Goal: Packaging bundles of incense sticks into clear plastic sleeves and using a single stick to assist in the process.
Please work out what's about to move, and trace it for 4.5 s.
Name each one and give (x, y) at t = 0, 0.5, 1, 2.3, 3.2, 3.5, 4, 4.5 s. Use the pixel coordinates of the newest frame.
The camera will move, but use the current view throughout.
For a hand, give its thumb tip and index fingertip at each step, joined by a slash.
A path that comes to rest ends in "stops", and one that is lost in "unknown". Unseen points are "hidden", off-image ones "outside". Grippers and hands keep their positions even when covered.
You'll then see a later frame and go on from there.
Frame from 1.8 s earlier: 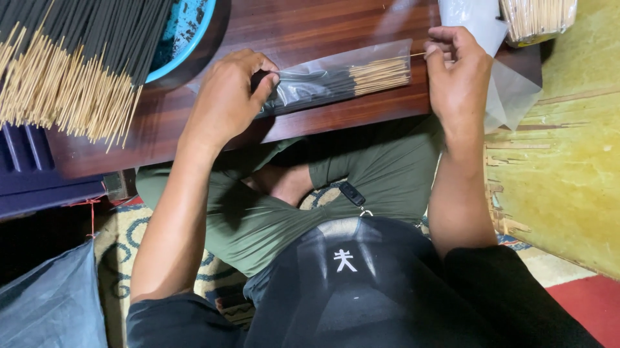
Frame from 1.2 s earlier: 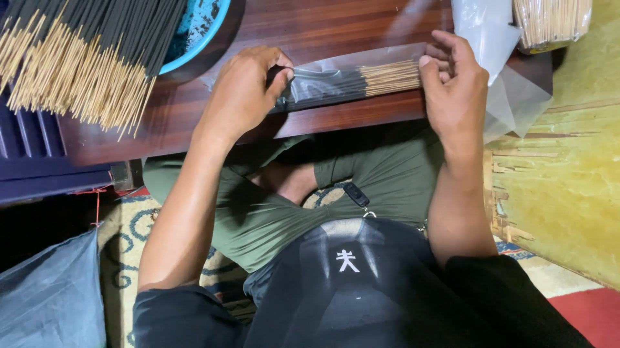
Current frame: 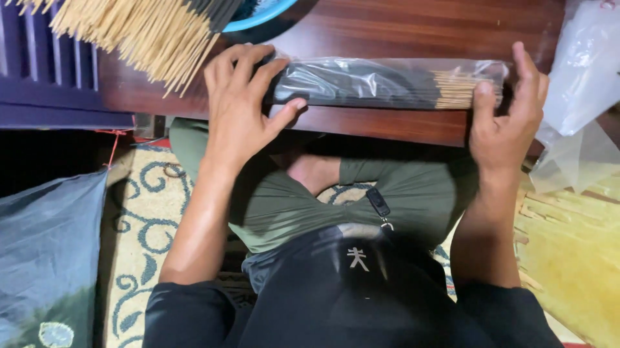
clear sleeve of incense sticks: (378, 83) (373, 90) (371, 99) (378, 84) (380, 75) (382, 78) (393, 75) (397, 76)
left hand: (306, 101)/(286, 59) (313, 104)/(287, 60) (309, 100)/(286, 68) (287, 68)/(285, 33) (271, 49)/(274, 46) (271, 52)/(275, 47) (265, 55)/(265, 40) (272, 68)/(272, 49)
right hand: (484, 82)/(516, 46) (470, 85)/(503, 43) (470, 88)/(500, 47) (505, 77)/(528, 38) (511, 68)/(551, 32) (513, 70)/(555, 34) (521, 67)/(548, 35) (498, 66)/(512, 43)

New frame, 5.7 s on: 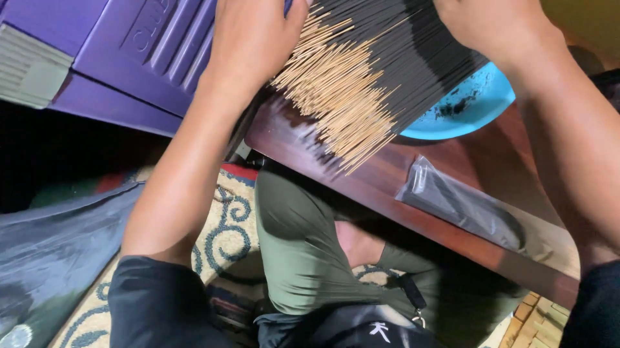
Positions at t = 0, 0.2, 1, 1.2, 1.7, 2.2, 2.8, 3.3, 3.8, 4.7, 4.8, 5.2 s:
clear sleeve of incense sticks: (489, 220) (489, 220) (489, 220) (489, 220) (489, 220) (489, 220) (489, 220) (489, 220) (489, 220) (478, 229) (479, 229) (490, 234)

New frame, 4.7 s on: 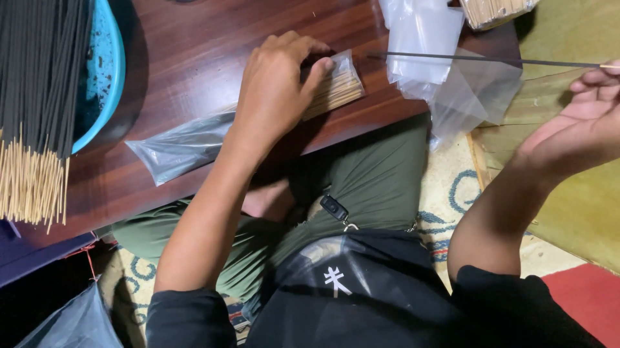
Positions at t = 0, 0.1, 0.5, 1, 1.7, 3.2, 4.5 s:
clear sleeve of incense sticks: (242, 124) (243, 124) (242, 122) (245, 122) (255, 128) (249, 120) (257, 113)
single black incense stick: (523, 61) (517, 59) (505, 58) (484, 53) (453, 43) (285, 75) hidden
left hand: (325, 63)/(323, 53) (327, 61)/(323, 57) (328, 62)/(324, 63) (330, 64)/(328, 64) (288, 74)/(291, 56) (134, 155)/(121, 137) (139, 149)/(130, 136)
right hand: outside/(618, 71) outside/(609, 67) (610, 68)/(592, 53) (594, 47)/(593, 26) (519, 28)/(579, 2) (395, 41)/(397, 28) (372, 47)/(359, 38)

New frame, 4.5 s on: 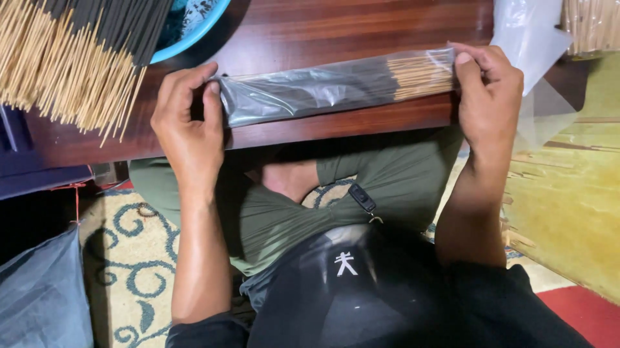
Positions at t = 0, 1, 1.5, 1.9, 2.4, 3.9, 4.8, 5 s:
left hand: (215, 86)/(213, 69) (274, 101)/(249, 61) (288, 108)/(282, 74) (289, 110)/(284, 80) (261, 82)/(265, 71) (318, 123)/(316, 58) (278, 121)/(269, 74) (278, 124)/(267, 66)
right hand: (464, 58)/(451, 47) (430, 51)/(452, 18) (375, 94)/(371, 45) (371, 95)/(370, 66) (381, 66)/(383, 52) (468, 41)/(473, 43) (341, 109)/(333, 70) (341, 108)/(335, 75)

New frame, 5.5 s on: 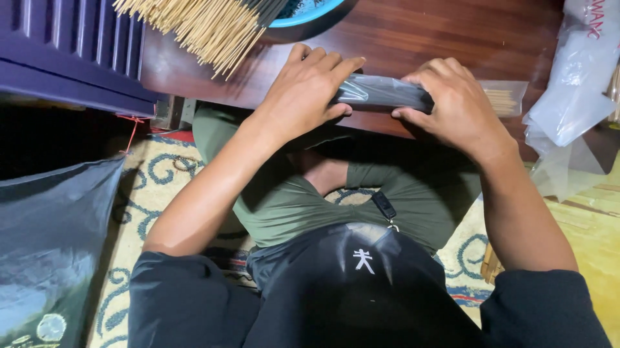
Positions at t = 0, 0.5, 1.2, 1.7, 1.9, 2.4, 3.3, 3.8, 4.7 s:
clear sleeve of incense sticks: (409, 95) (392, 107) stops
single black incense stick: hidden hidden hidden hidden hidden hidden outside (501, 19) (536, 86)
left hand: (343, 108)/(360, 57) (325, 138)/(321, 80) outside outside outside outside (235, 61)/(218, 32) (327, 65)/(320, 30) (393, 94)/(395, 86)
right hand: (399, 114)/(407, 82) (394, 103)/(405, 56) outside outside outside outside outside (517, 19)/(534, 2) (543, 93)/(553, 80)

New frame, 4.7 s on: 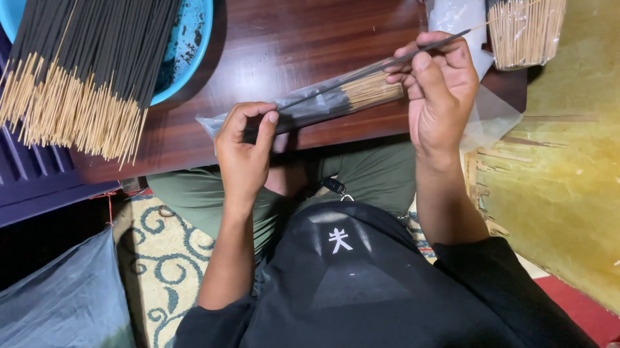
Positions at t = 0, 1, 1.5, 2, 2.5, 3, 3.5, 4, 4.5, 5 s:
clear sleeve of incense sticks: (308, 109) (308, 109) (302, 122) (306, 120) (306, 121) (309, 123) (311, 123) (311, 124) (326, 121) (327, 115)
single black incense stick: (407, 57) (444, 70) (538, 92) (527, 85) (522, 84) (500, 77) (495, 68) (494, 66) (456, 72) (412, 72)
left hand: (274, 118)/(273, 110) (305, 110)/(304, 100) (383, 79)/(378, 68) (388, 82)/(384, 77) (385, 83)/(382, 79) (388, 85)/(387, 84) (391, 84)/(388, 87) (391, 85)/(388, 88) (358, 66)/(362, 61) (308, 107)/(306, 93)
right hand: (421, 59)/(427, 40) (513, 59)/(515, 49) (609, 99)/(611, 90) (593, 93)/(592, 89) (578, 89)/(576, 87) (540, 74)/(541, 71) (526, 67)/(534, 60) (522, 63)/(529, 55) (490, 69)/(492, 63) (437, 62)/(436, 61)

